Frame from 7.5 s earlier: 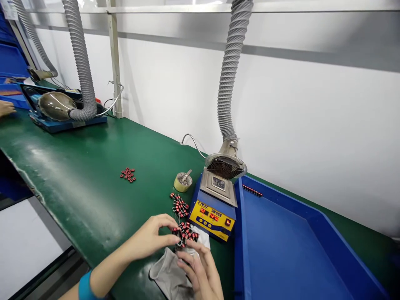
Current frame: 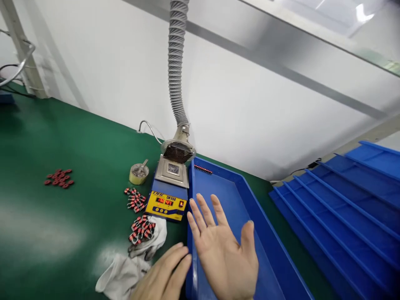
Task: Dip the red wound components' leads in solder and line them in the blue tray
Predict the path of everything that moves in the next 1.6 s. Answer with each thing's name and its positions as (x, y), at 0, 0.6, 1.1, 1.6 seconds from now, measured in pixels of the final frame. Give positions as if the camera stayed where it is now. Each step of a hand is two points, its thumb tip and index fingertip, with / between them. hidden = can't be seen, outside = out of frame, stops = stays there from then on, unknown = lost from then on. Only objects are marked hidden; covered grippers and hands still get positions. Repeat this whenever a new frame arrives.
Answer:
left hand: (179, 292)/(186, 260) outside/(160, 299) (122, 200)/(122, 190) (134, 226)/(134, 214)
right hand: (250, 219)/(212, 197) (205, 248)/(181, 225) unknown

